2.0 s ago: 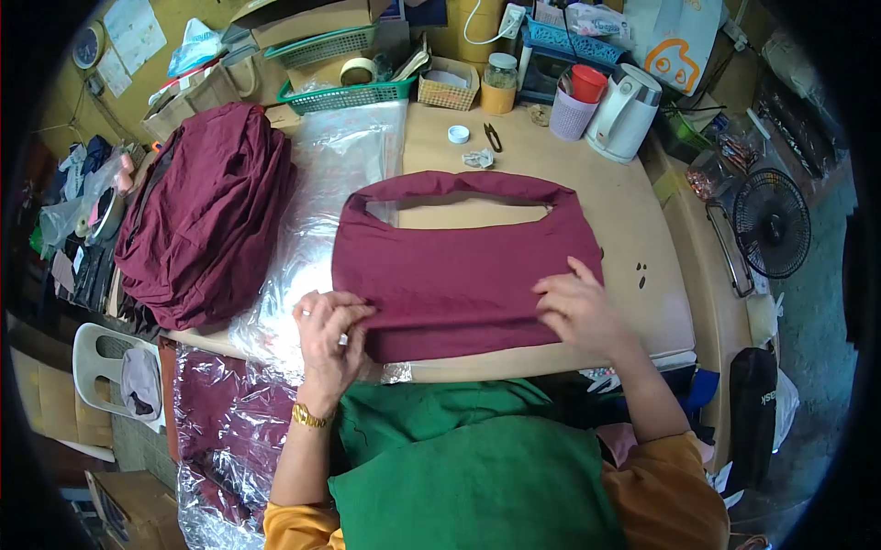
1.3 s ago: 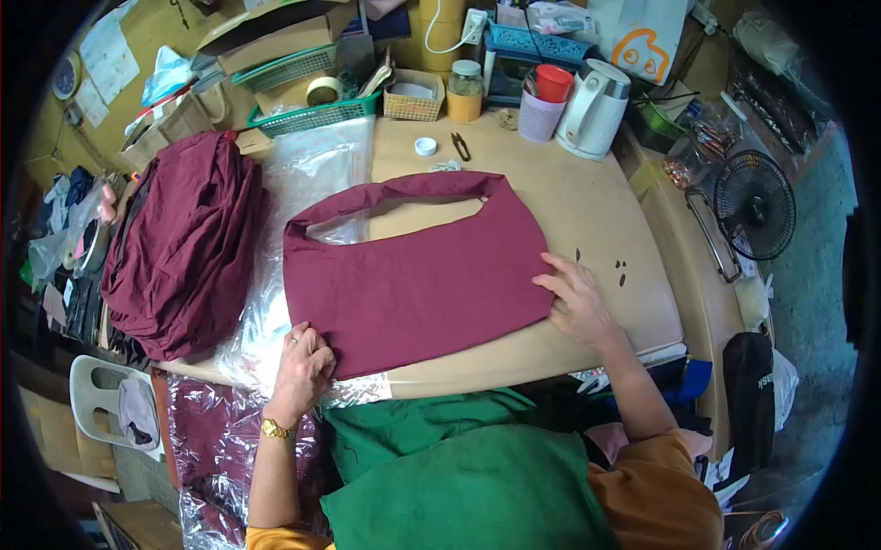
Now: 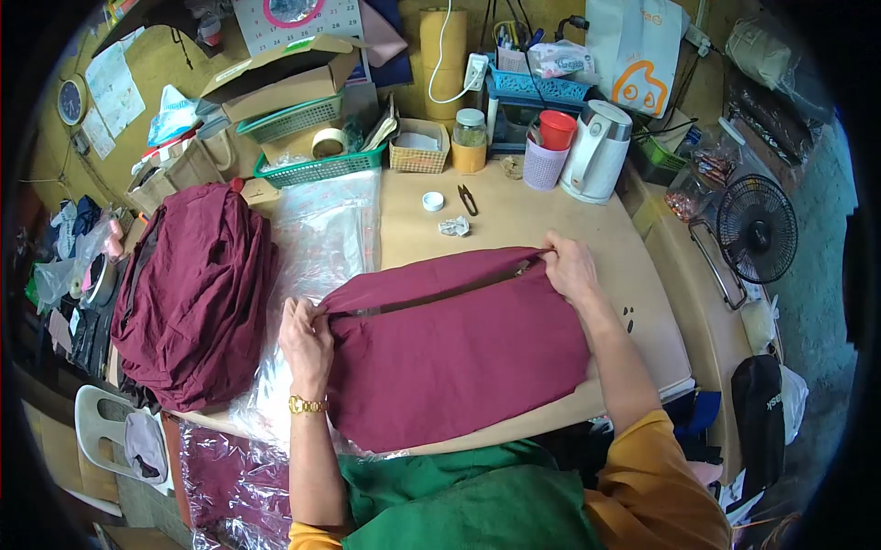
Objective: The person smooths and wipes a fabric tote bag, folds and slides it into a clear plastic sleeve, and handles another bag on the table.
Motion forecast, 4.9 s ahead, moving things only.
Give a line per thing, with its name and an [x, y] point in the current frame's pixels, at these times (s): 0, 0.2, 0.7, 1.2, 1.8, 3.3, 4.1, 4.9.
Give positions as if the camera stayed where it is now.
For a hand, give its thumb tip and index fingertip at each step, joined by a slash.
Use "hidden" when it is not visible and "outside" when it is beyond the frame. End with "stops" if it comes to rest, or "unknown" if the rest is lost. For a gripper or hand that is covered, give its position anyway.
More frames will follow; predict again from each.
maroon fabric tote bag: [454, 355] [479, 358] [470, 361] [465, 352] [465, 352] [452, 357] stops
left hand: [319, 318]/[315, 313] [410, 328]/[384, 286] [510, 404]/[488, 350] [514, 391]/[486, 342] [564, 327]/[574, 290] unknown
right hand: [542, 253]/[546, 249] [550, 265]/[561, 247] [566, 341]/[561, 312] [545, 383]/[560, 340] [594, 351]/[609, 344] [565, 336]/[581, 326] [561, 415]/[573, 356] [514, 367]/[519, 315]

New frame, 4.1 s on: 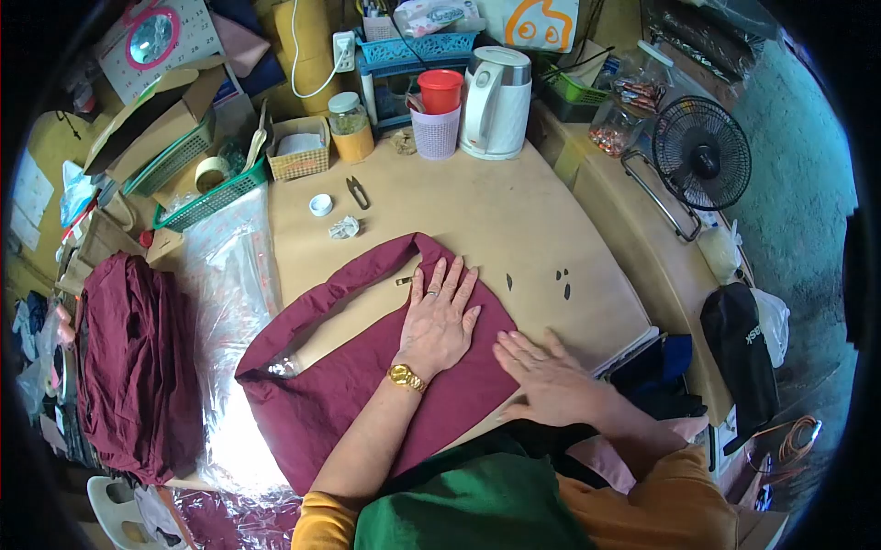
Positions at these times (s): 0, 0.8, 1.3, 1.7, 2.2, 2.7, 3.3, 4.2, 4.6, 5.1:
maroon fabric tote bag: [379, 368] [379, 368] [360, 354] [352, 361] [285, 426] [285, 426] [370, 317] [394, 294] stops
left hand: [477, 309]/[472, 268] [302, 498]/[243, 437] [288, 441]/[288, 430] [340, 432]/[314, 399] [226, 475]/[220, 479] [281, 440]/[241, 401] [250, 431]/[243, 434] [252, 488]/[217, 467] [263, 488]/[211, 467] [286, 517]/[271, 492]
right hand: [501, 413]/[501, 345] [438, 371]/[427, 314] [440, 352]/[434, 295] [443, 354]/[438, 290] [281, 464]/[255, 436] [273, 481]/[247, 463] [347, 390]/[341, 339] [275, 485]/[246, 459] [268, 501]/[233, 464] [269, 479]/[244, 454]

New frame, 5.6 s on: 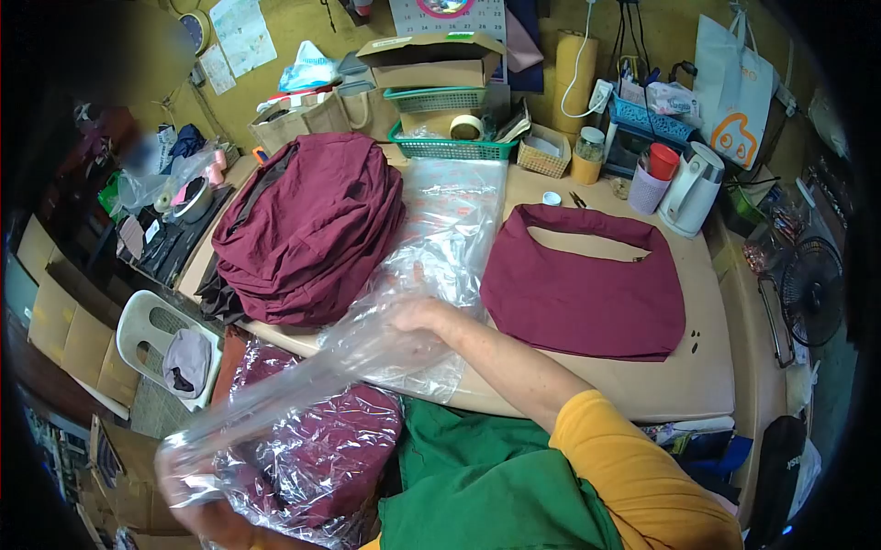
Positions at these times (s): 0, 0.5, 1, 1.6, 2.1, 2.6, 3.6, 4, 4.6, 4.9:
clear plastic sleeve: [303, 385] [302, 412] [430, 406] [466, 397] [488, 399] [525, 403] [521, 392] [528, 382] [525, 370] [523, 357]
left hand: [176, 476]/[176, 455] [390, 418]/[386, 407] [469, 356]/[455, 324] [489, 352]/[477, 358] [515, 372]/[512, 363] [491, 438]/[490, 445] [449, 396]/[459, 377] [432, 365]/[440, 373] [437, 398]/[443, 392] [411, 346]/[431, 345]
right hand: [385, 323]/[380, 319] [400, 393]/[394, 401] [522, 358]/[534, 353] [573, 318]/[570, 328] [608, 290]/[601, 299] [673, 281]/[664, 295] [667, 317]/[655, 333] [679, 319]/[668, 341] [650, 314]/[644, 324] [654, 303]/[628, 315]

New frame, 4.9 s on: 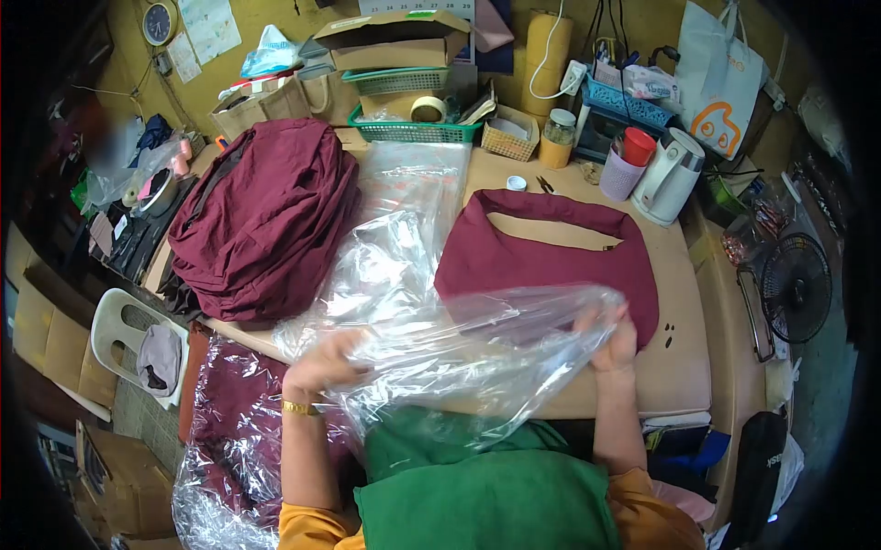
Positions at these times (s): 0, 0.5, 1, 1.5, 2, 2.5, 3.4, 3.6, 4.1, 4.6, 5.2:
maroon fabric tote bag: [545, 275] [545, 275] [545, 275] [540, 286] [561, 311] [600, 350] [585, 281] [583, 301] [555, 304] [529, 264] [549, 278]
clear plastic sleeve: [475, 357] [474, 358] [462, 379] [328, 192] [418, 211] [477, 260] [491, 291] [493, 281] [502, 255] [547, 262] [566, 297]
left hand: [354, 347]/[378, 344] [370, 356]/[373, 355] [339, 406]/[356, 377] [368, 276]/[322, 232] [523, 314]/[483, 261] [522, 400]/[531, 343] [499, 409]/[532, 384] [482, 415]/[512, 359] [576, 271]/[592, 253] [566, 362]/[587, 331] [613, 451]/[644, 428]
right hand: [623, 299]/[594, 312] [609, 308]/[588, 339] [620, 349]/[601, 373] [595, 335]/[600, 296] [631, 406]/[624, 382] [585, 291]/[576, 291] [667, 286]/[660, 264] [618, 303]/[617, 289] [541, 283]/[536, 269] [569, 245]/[578, 213] [500, 305]/[504, 258]

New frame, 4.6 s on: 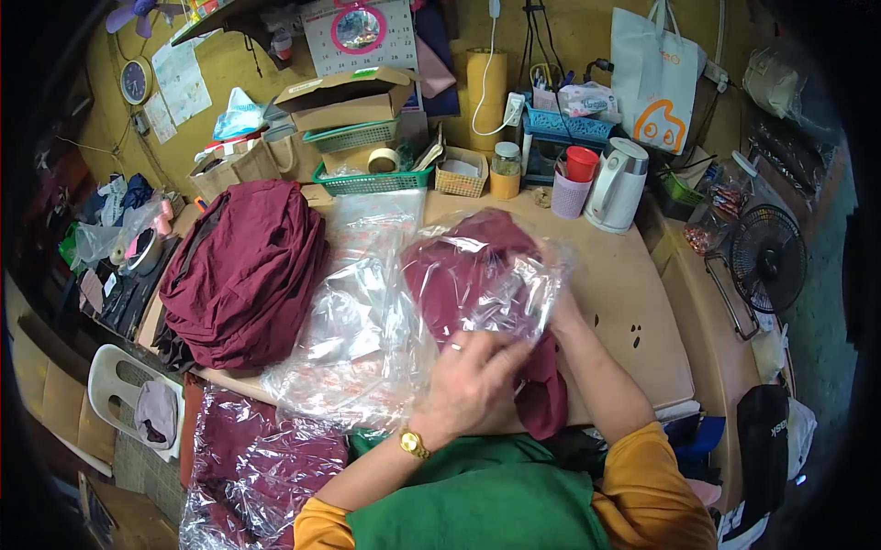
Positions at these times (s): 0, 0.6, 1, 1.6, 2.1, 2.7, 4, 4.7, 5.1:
maroon fabric tote bag: [485, 291] [510, 303] [513, 316] [509, 337] [511, 334] [506, 353] [436, 251] [405, 331] [401, 331]
clear plastic sleeve: [485, 286] [513, 315] [514, 327] [521, 337] [518, 342] [516, 355] [468, 251] [439, 338] [453, 336]
left hand: [513, 372]/[524, 340] [570, 447]/[595, 421] [499, 413]/[512, 392] [444, 369]/[406, 328] [419, 358]/[409, 338] [435, 378]/[404, 378] [335, 263]/[341, 278] [415, 371]/[382, 326] [455, 371]/[426, 314]
right hand: [508, 268]/[514, 238] [462, 333]/[461, 290] [472, 352]/[460, 303] [480, 320]/[483, 282] [469, 403]/[449, 367] [466, 367]/[454, 324] [651, 214]/[637, 220] [505, 288]/[504, 264] [597, 320]/[589, 315]

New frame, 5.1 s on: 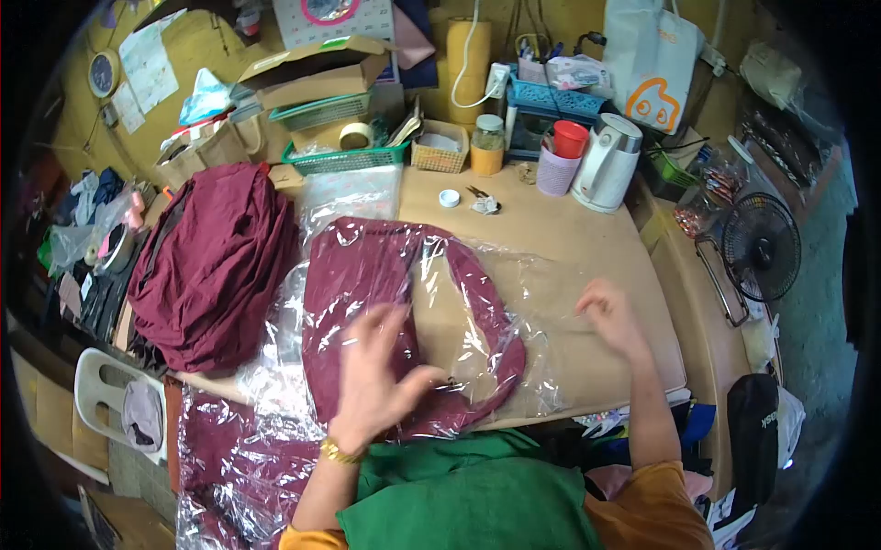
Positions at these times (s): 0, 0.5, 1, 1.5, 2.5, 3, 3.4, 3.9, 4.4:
maroon fabric tote bag: [385, 323] [385, 323] [383, 342] [419, 306] [417, 328] [400, 340] [397, 341] [382, 335] [387, 331]
clear plastic sleeve: [434, 327] [414, 331] [423, 345] [447, 324] [441, 333] [426, 339] [433, 337] [421, 337] [422, 330]
left hand: [438, 373]/[403, 311] [533, 377]/[555, 362] [436, 481]/[458, 399] [459, 421]/[479, 394] [347, 368]/[325, 374] [350, 283]/[321, 277] [369, 230]/[358, 244] [320, 344]/[311, 358] [319, 343]/[309, 359]
right hand: [589, 309]/[581, 303] [514, 369]/[505, 360] [463, 416]/[433, 395] [450, 383]/[417, 347] [424, 317]/[419, 280] [412, 345]/[395, 301] [411, 345]/[395, 302] [427, 350]/[399, 316] [499, 337]/[493, 331]

